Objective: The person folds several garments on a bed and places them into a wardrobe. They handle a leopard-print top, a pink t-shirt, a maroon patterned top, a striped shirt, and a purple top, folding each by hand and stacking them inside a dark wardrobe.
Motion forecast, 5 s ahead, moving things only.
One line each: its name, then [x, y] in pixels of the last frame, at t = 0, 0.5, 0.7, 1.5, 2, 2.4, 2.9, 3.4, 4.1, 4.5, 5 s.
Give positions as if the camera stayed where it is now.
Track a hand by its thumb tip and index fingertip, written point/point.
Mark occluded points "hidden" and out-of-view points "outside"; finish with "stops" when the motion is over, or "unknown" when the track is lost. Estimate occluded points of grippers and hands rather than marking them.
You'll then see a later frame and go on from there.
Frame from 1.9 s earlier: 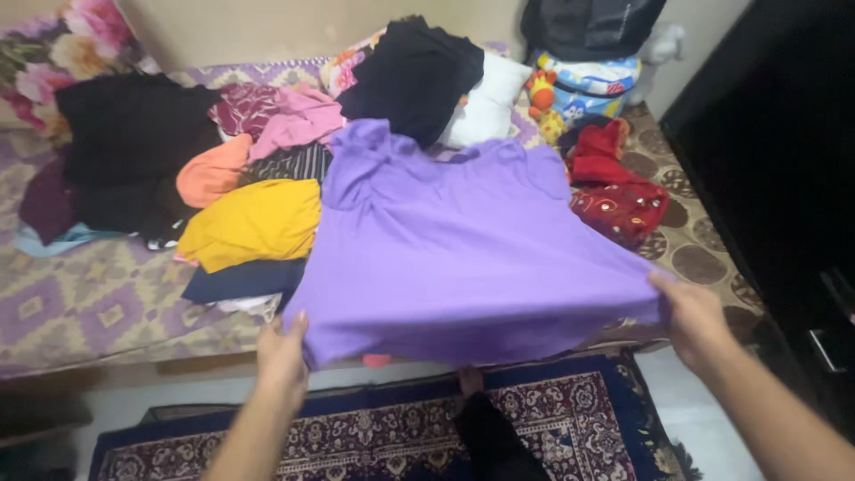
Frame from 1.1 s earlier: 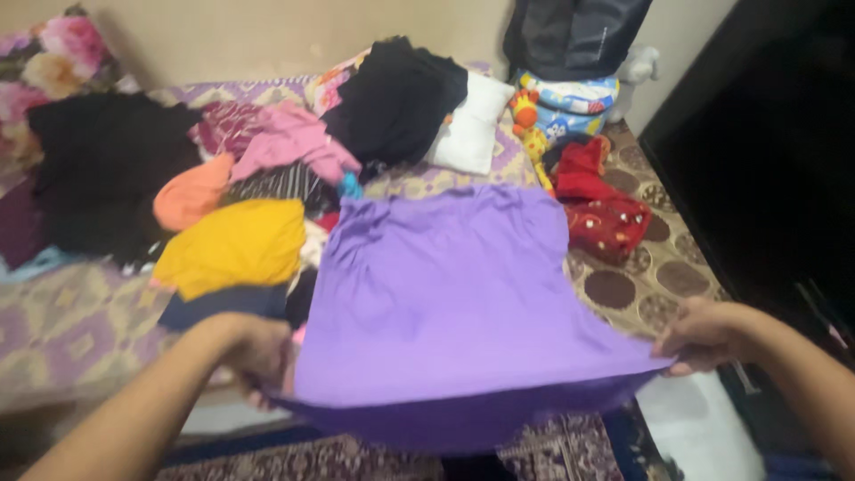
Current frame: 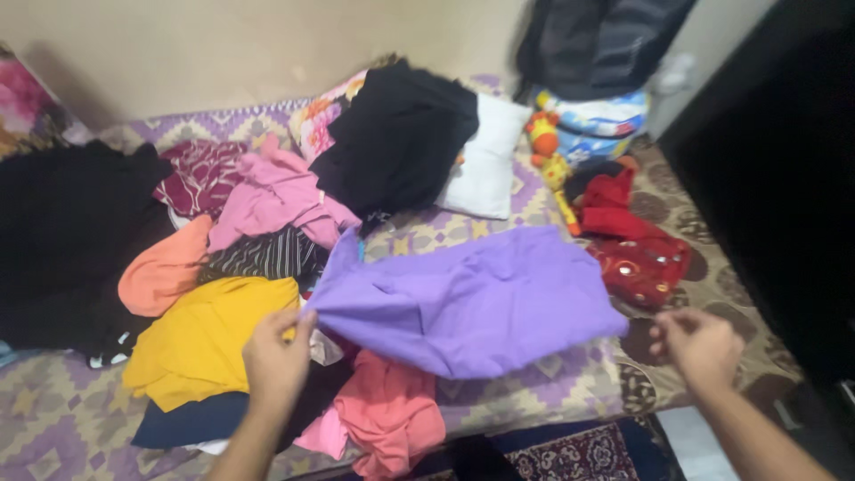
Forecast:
purple top: [474, 301] [469, 318] [479, 310] [492, 324] [508, 476] [451, 384] [467, 393] [488, 345] [524, 324] [427, 342] [430, 353]
left hand: [312, 313]/[300, 311] [308, 332]/[310, 335] [307, 340]/[310, 342] [239, 327]/[258, 328] [149, 381]/[160, 373] [8, 275]/[59, 268] [220, 446]/[232, 445] [457, 342]/[432, 316] [549, 252]/[548, 280] [291, 432]/[302, 443] [358, 379]/[391, 384]
right hand: [660, 316]/[660, 316] [641, 393]/[635, 388] [616, 392]/[611, 384] [695, 311]/[696, 317] [835, 373]/[832, 347] [842, 280]/[825, 249] [704, 429]/[695, 420] [660, 329]/[684, 324] [567, 287]/[561, 292] [478, 341]/[485, 330] [488, 357]/[488, 341]

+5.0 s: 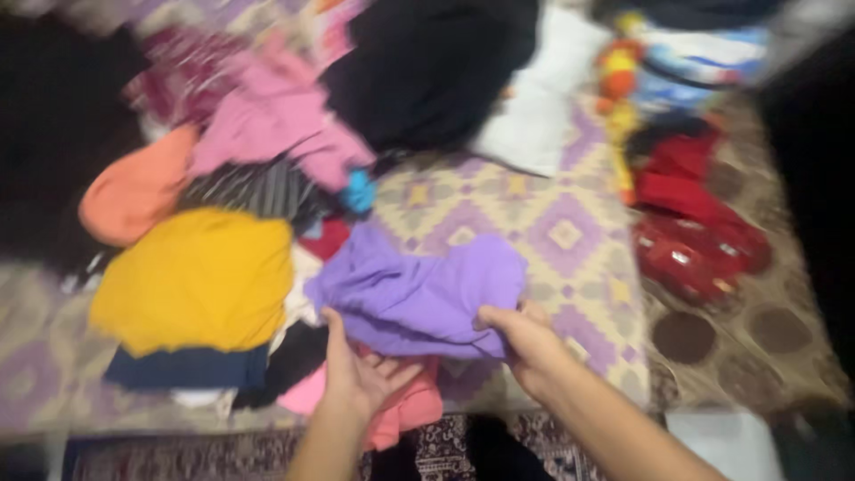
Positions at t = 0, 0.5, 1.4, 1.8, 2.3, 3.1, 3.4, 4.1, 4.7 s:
purple top: [421, 294] outside hidden hidden hidden hidden hidden hidden hidden
left hand: [341, 309]/[375, 318] outside unknown
right hand: [482, 307]/[483, 290] outside unknown

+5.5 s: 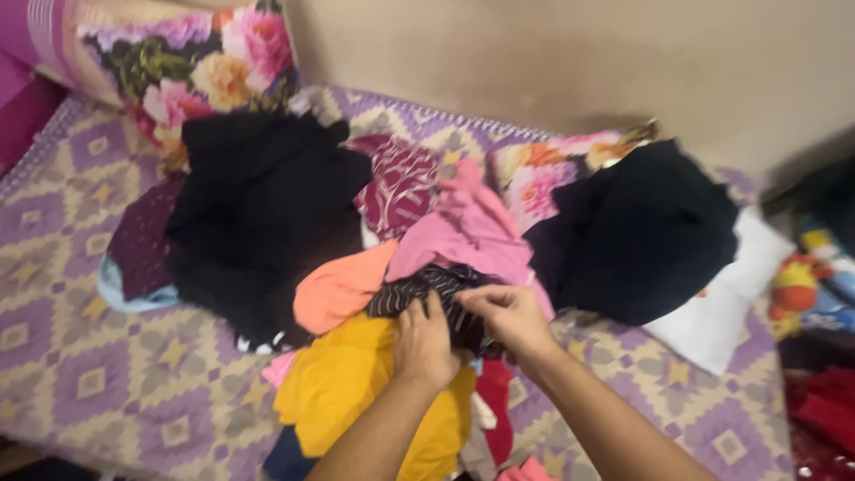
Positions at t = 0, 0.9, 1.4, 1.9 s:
right hand: [469, 302]/[459, 302] outside unknown

